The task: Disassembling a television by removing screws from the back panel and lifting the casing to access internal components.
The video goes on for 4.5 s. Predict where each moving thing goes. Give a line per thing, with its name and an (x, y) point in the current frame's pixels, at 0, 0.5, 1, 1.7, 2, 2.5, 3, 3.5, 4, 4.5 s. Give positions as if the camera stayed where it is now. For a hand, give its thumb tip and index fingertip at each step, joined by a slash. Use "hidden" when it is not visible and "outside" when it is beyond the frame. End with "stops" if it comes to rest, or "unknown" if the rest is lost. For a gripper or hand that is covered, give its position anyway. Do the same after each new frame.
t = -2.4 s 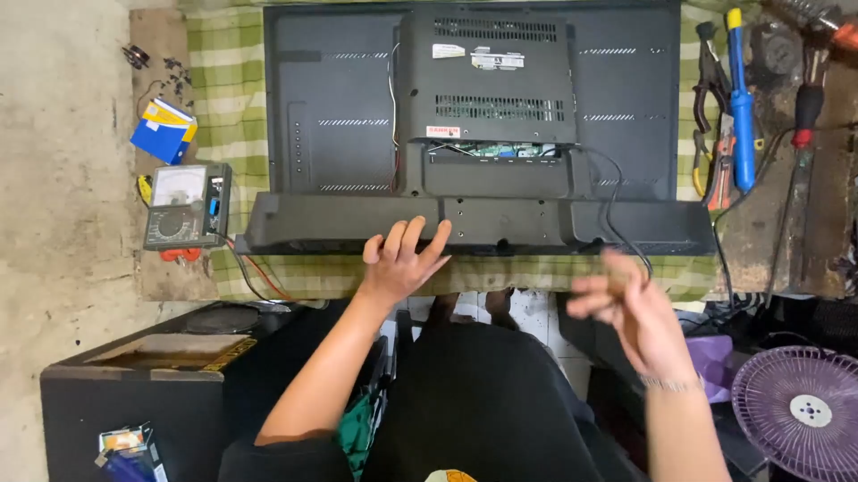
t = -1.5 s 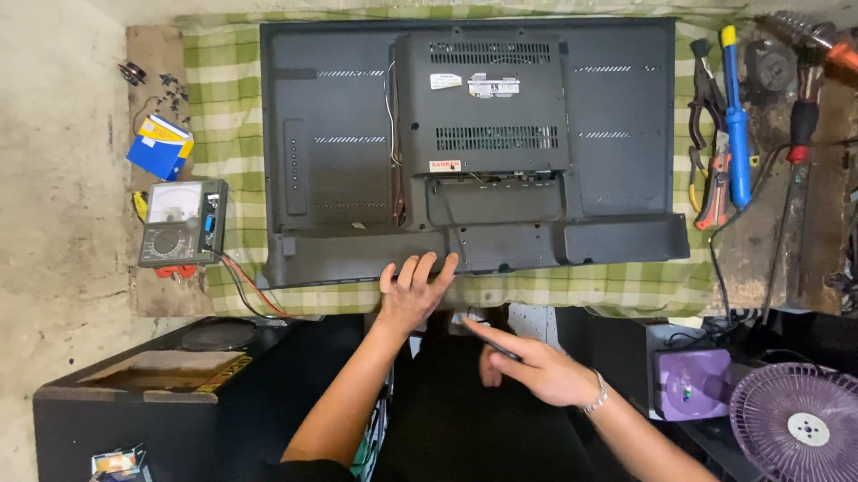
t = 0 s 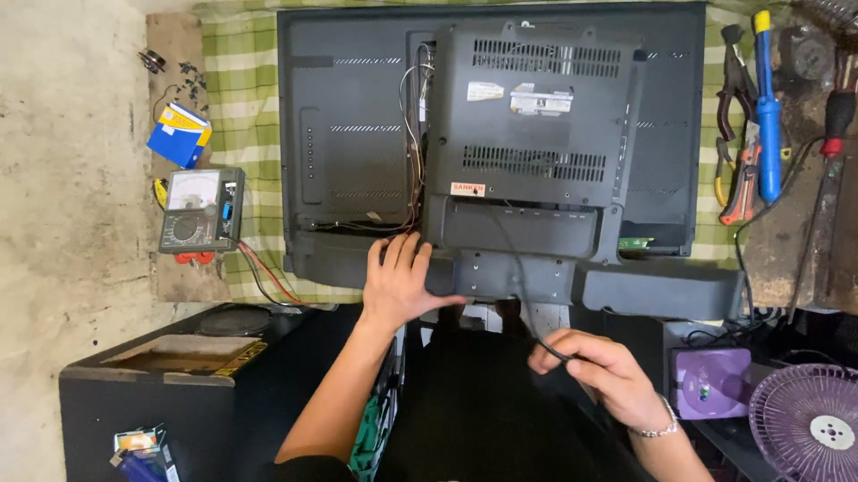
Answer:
black TV back cover: (526, 194) (535, 223) (535, 233) (531, 237) (534, 233) (524, 243) (513, 231) (500, 226) stops
black power cord: (526, 308) (496, 325) (549, 301) (564, 290) (560, 285) (569, 280) (527, 343) (614, 301) (572, 225) (561, 270)
left hand: (471, 301)/(424, 248) (479, 326)/(431, 276) (484, 341)/(434, 287) (483, 341)/(438, 291) (492, 347)/(443, 290) (479, 358)/(429, 300) (479, 343)/(425, 293) (465, 335)/(414, 283) (455, 319)/(417, 279) (463, 327)/(415, 279)
right hand: (570, 363)/(546, 369) (516, 388)/(496, 396) (544, 349)/(524, 324) (544, 336)/(545, 300) (565, 336)/(542, 315) (574, 335)/(554, 328) outside (593, 361)/(595, 354) (601, 238)/(609, 237) (618, 312)/(631, 295)

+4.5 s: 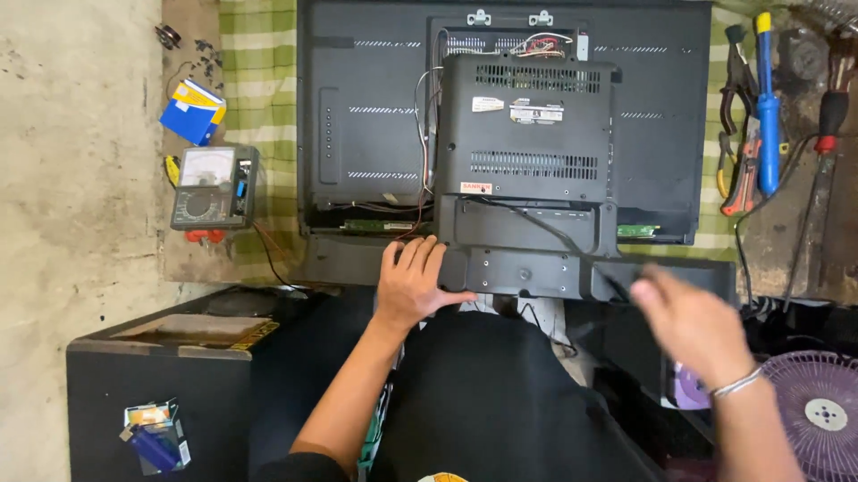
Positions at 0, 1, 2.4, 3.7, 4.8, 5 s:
black TV back cover: (523, 197) (547, 143) (527, 139) (514, 138) (506, 144) (508, 143)
black power cord: (574, 249) (502, 215) stops
left hand: (484, 298)/(438, 250) (425, 111)/(401, 106) (420, 129)/(437, 130) (454, 142)/(427, 127) (445, 156)/(417, 145) (441, 156)/(413, 144)
right hand: (637, 282)/(645, 269) (635, 163)/(645, 195) (608, 148)/(616, 180) (534, 160)/(551, 150) (533, 242)/(531, 221) (563, 232)/(592, 187)

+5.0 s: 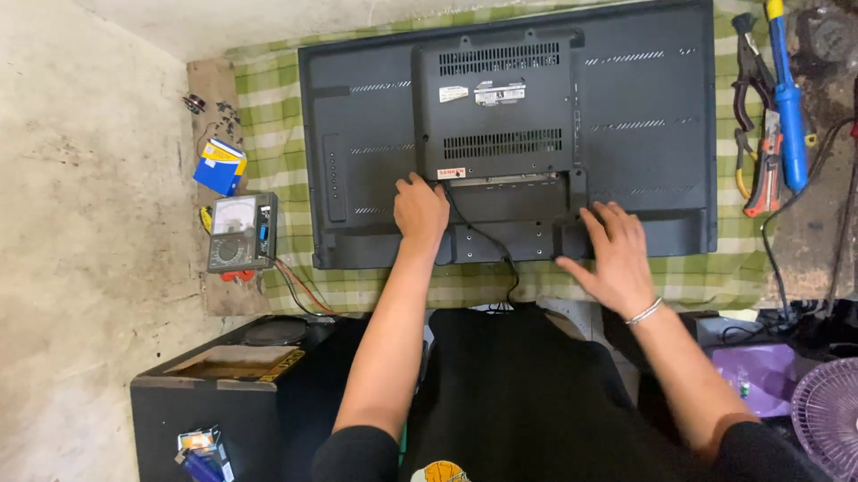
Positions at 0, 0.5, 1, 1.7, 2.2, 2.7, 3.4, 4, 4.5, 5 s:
black power cord: (499, 246) (499, 246) (499, 246) (474, 240) (471, 235) (470, 237) (464, 239) (464, 248) (446, 200) (446, 198)
left hand: (436, 189)/(410, 179) (428, 185)/(410, 175) (444, 195)/(414, 166) (432, 187)/(410, 166) (431, 188)/(408, 165) (431, 190)/(409, 167) (432, 188)/(415, 146) (439, 204)/(417, 143) (427, 189)/(409, 152) (424, 269)/(417, 221)
right hand: (557, 258)/(584, 211) (587, 265)/(578, 220) (588, 264)/(578, 219) (453, 187)/(460, 190) (456, 188)/(463, 198) (449, 188)/(458, 202) stops

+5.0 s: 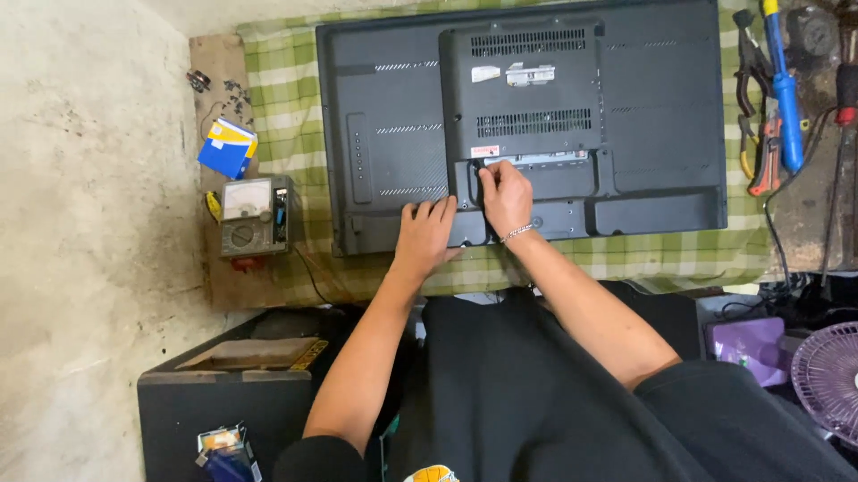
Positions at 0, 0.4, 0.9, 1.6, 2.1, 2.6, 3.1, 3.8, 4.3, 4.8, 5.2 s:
black power cord: (481, 177) (480, 169) (519, 225) stops
left hand: (455, 251)/(453, 199) (457, 253)/(453, 200) (458, 250)/(452, 200) (483, 186)/(447, 127) (501, 87)/(460, 52) (502, 82)/(456, 54) (441, 85)/(425, 60) (474, 162)/(446, 124) (466, 155)/(441, 122) (488, 122)/(438, 97) (486, 116)/(437, 104)
right hand: (482, 171)/(489, 178) (479, 174)/(487, 177) (480, 182)/(477, 167) (461, 115)/(458, 81) (553, 75)/(590, 31) (557, 76)/(590, 33) (475, 160)/(456, 92) (477, 153)/(453, 90) (460, 78)/(449, 35) (448, 68)/(451, 14) (445, 60)/(451, 9)

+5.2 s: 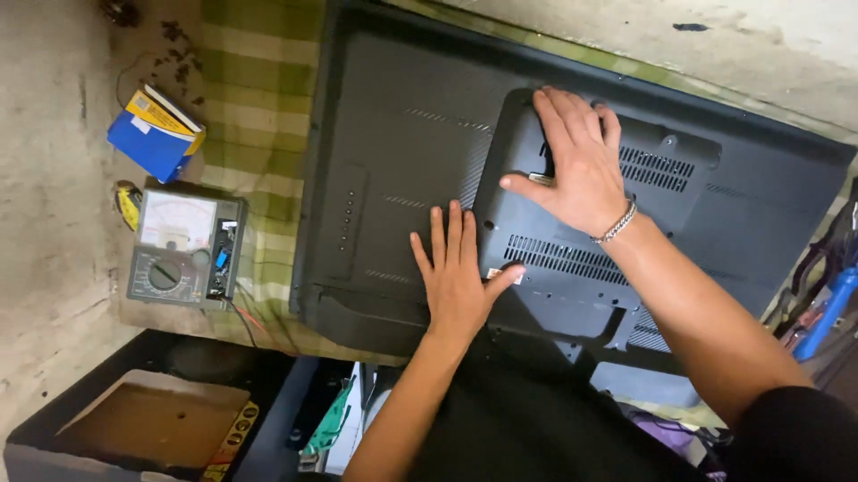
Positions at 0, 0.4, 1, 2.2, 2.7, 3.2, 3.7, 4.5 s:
grey analog multimeter: (186, 248) (186, 248) (186, 248) (186, 248) (186, 248) (186, 248) (186, 248) (213, 249)
orange utility knife: (788, 339) (788, 339) (788, 339) (788, 339) (788, 339) (788, 339) (788, 316) (766, 332)
left hand: (526, 270)/(468, 213) (478, 285)/(452, 251) (341, 334)/(272, 331) (304, 302)/(294, 300) (296, 308)/(297, 317) (520, 353)/(480, 322) (391, 350)/(362, 353) (304, 258)/(199, 229)
right hand: (502, 182)/(538, 97) (498, 188)/(533, 97) (497, 186)/(526, 105) (479, 362)/(512, 338) (701, 411)/(748, 403) (717, 421)/(759, 393) (785, 357)/(817, 343) (797, 351)/(812, 347)

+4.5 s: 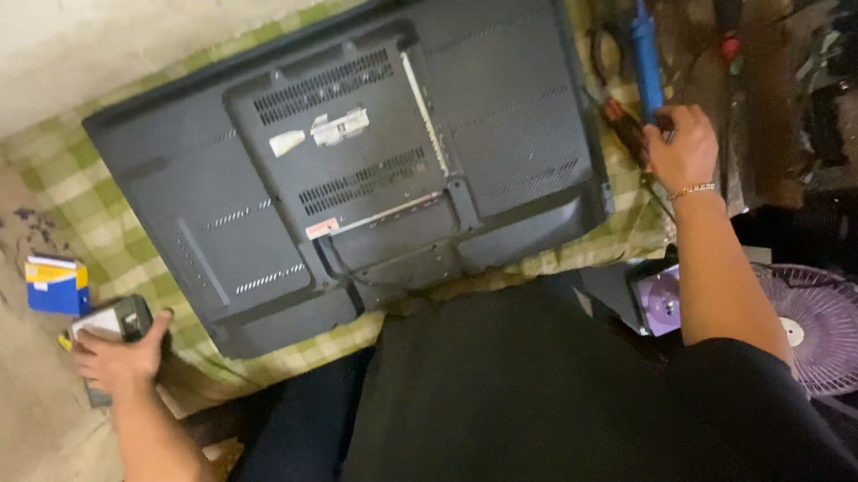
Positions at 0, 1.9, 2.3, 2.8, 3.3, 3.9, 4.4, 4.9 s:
grey analog multimeter: (114, 345) (164, 379) stops
yellow and black screwdriver: (64, 341) (14, 351) (142, 239) (268, 234) (276, 223) (270, 216) (358, 342) (378, 368)
blue and yellow small box: (56, 285) (56, 285) (56, 285) (66, 295) (73, 320) stops
orange utility knife: (626, 131) hidden hidden hidden hidden (606, 150) stops
small black screw: hidden hidden hidden hidden hidden hidden (311, 290) (334, 297)
left hand: (164, 313)/(75, 335) (59, 346)/(27, 355) (161, 260)/(117, 232) (67, 292)/(19, 300) (23, 246)/(26, 244) (85, 242)/(83, 241) (288, 297)/(297, 291) (320, 298)/(330, 288)

